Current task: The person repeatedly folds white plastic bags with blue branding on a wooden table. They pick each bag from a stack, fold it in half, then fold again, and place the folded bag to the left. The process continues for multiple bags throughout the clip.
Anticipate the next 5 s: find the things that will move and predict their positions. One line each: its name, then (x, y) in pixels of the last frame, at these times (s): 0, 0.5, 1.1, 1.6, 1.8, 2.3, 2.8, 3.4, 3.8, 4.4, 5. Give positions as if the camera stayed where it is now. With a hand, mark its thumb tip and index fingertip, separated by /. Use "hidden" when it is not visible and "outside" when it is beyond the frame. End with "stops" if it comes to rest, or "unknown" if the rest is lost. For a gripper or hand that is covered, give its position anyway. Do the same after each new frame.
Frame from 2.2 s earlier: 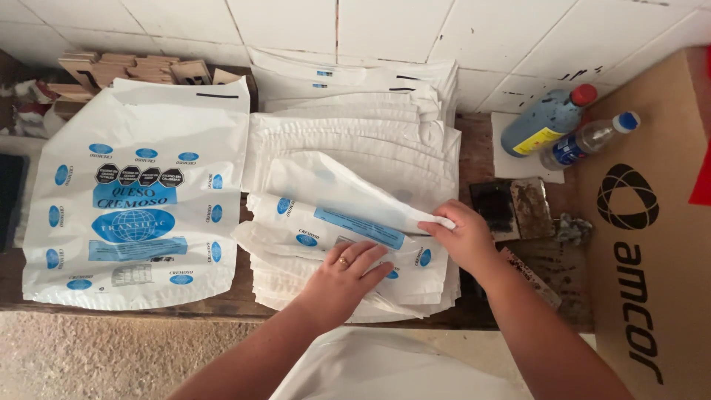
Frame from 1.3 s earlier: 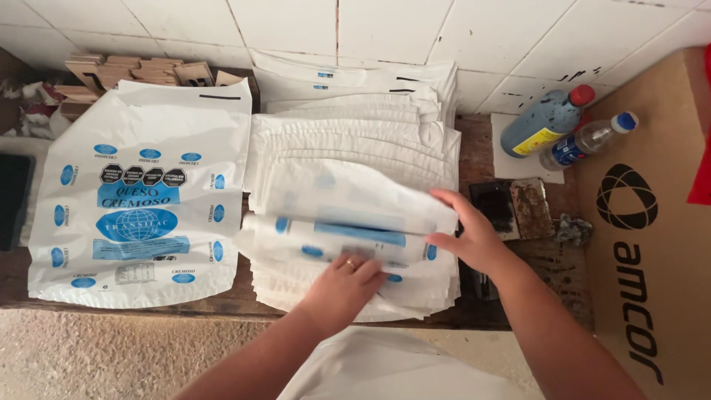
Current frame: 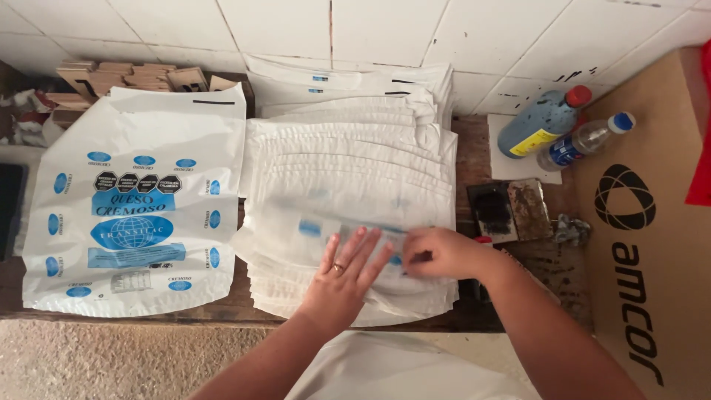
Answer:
left hand: (357, 277)/(389, 246) (356, 294)/(375, 273) (358, 291)/(379, 271) (356, 293)/(378, 271) (357, 291)/(379, 265) (362, 274)/(388, 242) (359, 293)/(378, 277) (361, 291)/(388, 263) (360, 292)/(387, 264) (373, 306)/(405, 299) (358, 304)/(377, 263)
right hand: (408, 271)/(406, 273) (427, 211)/(430, 215) (428, 211)/(432, 192) (433, 205)/(447, 182) (439, 208)/(442, 211) (421, 251)/(413, 248) (428, 195)/(427, 198) (432, 192)/(434, 186) (431, 193)/(441, 194) (428, 261)/(425, 267) (427, 293)/(408, 270)

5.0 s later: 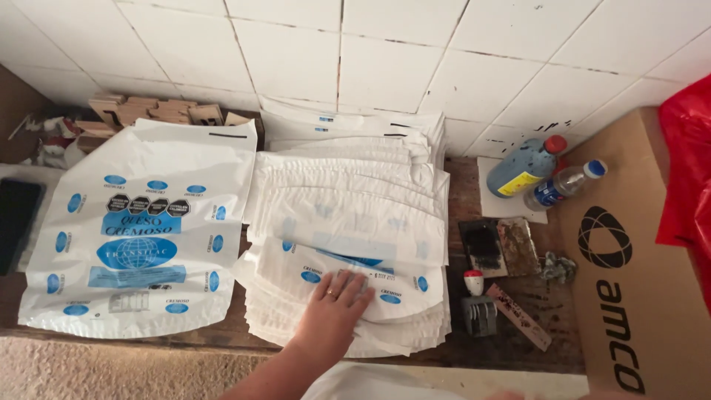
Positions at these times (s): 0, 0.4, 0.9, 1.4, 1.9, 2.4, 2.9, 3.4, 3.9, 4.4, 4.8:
stack of white plastic bags with blue print: (349, 259) (347, 255) (349, 244) (349, 244) (350, 243) (347, 246) stops
left hand: (352, 333)/(372, 290) (347, 323)/(364, 291) (365, 292)/(368, 274) (361, 297)/(393, 245) (362, 298)/(381, 265) (362, 302)/(379, 271) (365, 298)/(368, 272) (357, 283)/(375, 276) (362, 287)/(368, 295) (354, 293)/(374, 270) (349, 305)/(367, 292)
right hand: (418, 305)/(401, 284) (415, 243)/(421, 224) (412, 243)/(425, 220) (416, 243)/(412, 235) (407, 263)/(410, 257) (416, 238)/(419, 238) (414, 231)/(422, 207) (408, 284)/(407, 283) (395, 292)/(384, 278) (425, 223)/(425, 222) (413, 210)/(437, 187)

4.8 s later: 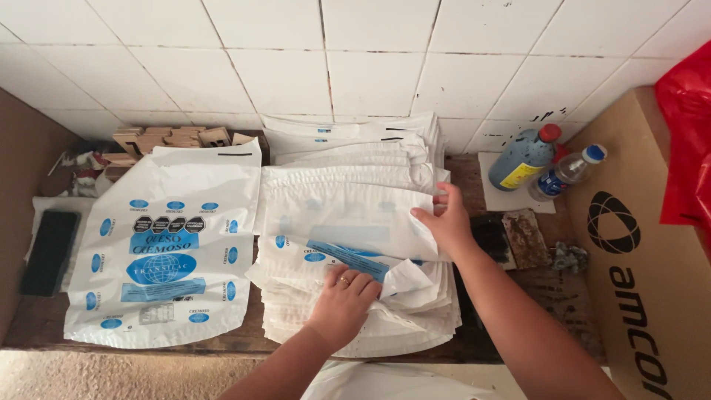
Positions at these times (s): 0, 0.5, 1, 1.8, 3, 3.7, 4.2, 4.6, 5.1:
left hand: (358, 307)/(373, 293) (372, 297)/(376, 304) (356, 309)/(376, 268) (360, 298)/(382, 292) (361, 299)/(382, 283) (365, 297)/(381, 284) (372, 288)/(394, 257) (370, 306)/(389, 250) (374, 296)/(379, 266)
right hand: (414, 211)/(437, 186) (412, 258)/(409, 268) (412, 266)/(415, 264) (417, 246)/(423, 246) (429, 252)/(433, 254) (419, 228)/(423, 210) (410, 285)/(411, 279) (411, 225)/(415, 223) (417, 224)/(421, 208)

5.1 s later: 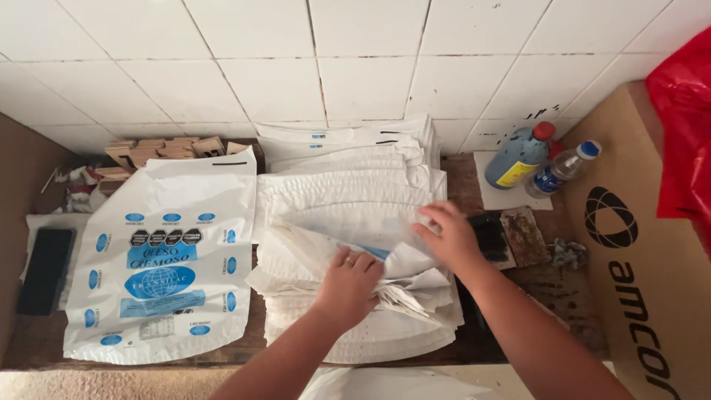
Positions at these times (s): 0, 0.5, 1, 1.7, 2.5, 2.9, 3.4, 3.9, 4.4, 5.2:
left hand: (375, 300)/(379, 270) (377, 298)/(378, 274) (376, 302)/(386, 253) (372, 308)/(376, 283) (351, 303)/(372, 271) (357, 327)/(375, 296) (353, 330)/(372, 300) (354, 308)/(382, 295) (355, 316)/(378, 295) (355, 333)/(370, 301)
right hand: (415, 227)/(418, 210) (415, 279)/(417, 280) (415, 236)/(418, 235) (406, 257)/(409, 253) (408, 299)/(411, 299) (408, 386)/(414, 343) (412, 221)/(419, 199) (408, 296)/(402, 291) (405, 234)/(402, 230) (413, 239)/(415, 240)

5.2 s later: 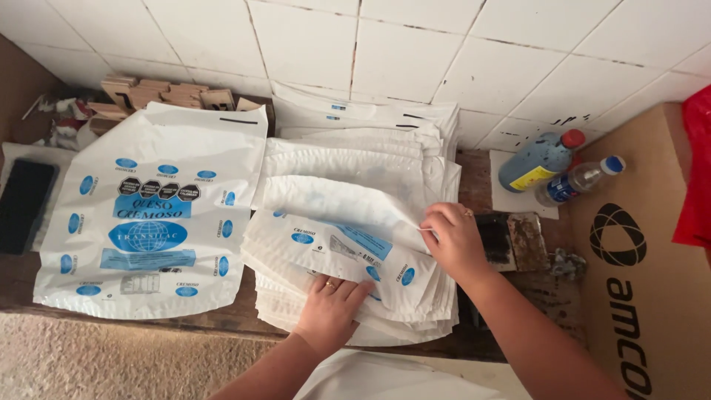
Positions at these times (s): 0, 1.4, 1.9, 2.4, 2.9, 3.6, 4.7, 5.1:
left hand: (349, 315)/(370, 285) (353, 302)/(373, 272) (352, 316)/(372, 281) (351, 300)/(372, 278) (343, 298)/(378, 270) (355, 305)/(374, 274) (351, 291)/(394, 263) (364, 300)/(382, 259)
right hand: (423, 228)/(426, 230) (409, 227)/(409, 218) (417, 248)/(425, 253) (410, 273)/(415, 273) (389, 292)/(418, 280) (396, 245)/(406, 213) (406, 237)/(413, 230) (403, 194)/(405, 180)

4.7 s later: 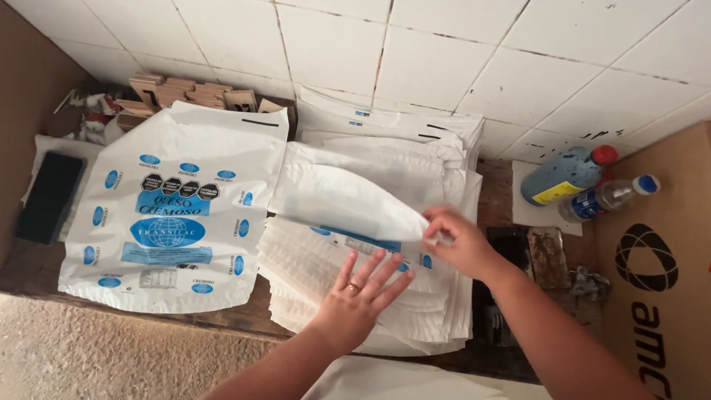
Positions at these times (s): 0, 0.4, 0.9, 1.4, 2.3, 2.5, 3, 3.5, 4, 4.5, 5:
left hand: (364, 299)/(409, 275) (377, 308)/(397, 268) (365, 301)/(405, 270) (367, 319)/(387, 274) (372, 311)/(395, 256) (373, 313)/(394, 257) (370, 298)/(387, 277) (370, 311)/(384, 251) (370, 306)/(379, 277) (373, 298)/(388, 279) (365, 305)/(377, 251)
right hand: (423, 247)/(430, 241) (421, 202)/(423, 188) (414, 281)/(422, 278) (426, 205)/(427, 206) (420, 210)/(430, 187) (425, 202)/(426, 203) (412, 292)/(413, 291) (420, 236)/(422, 234) (421, 223)/(424, 223) (420, 211)/(426, 189) (415, 259)/(416, 256)

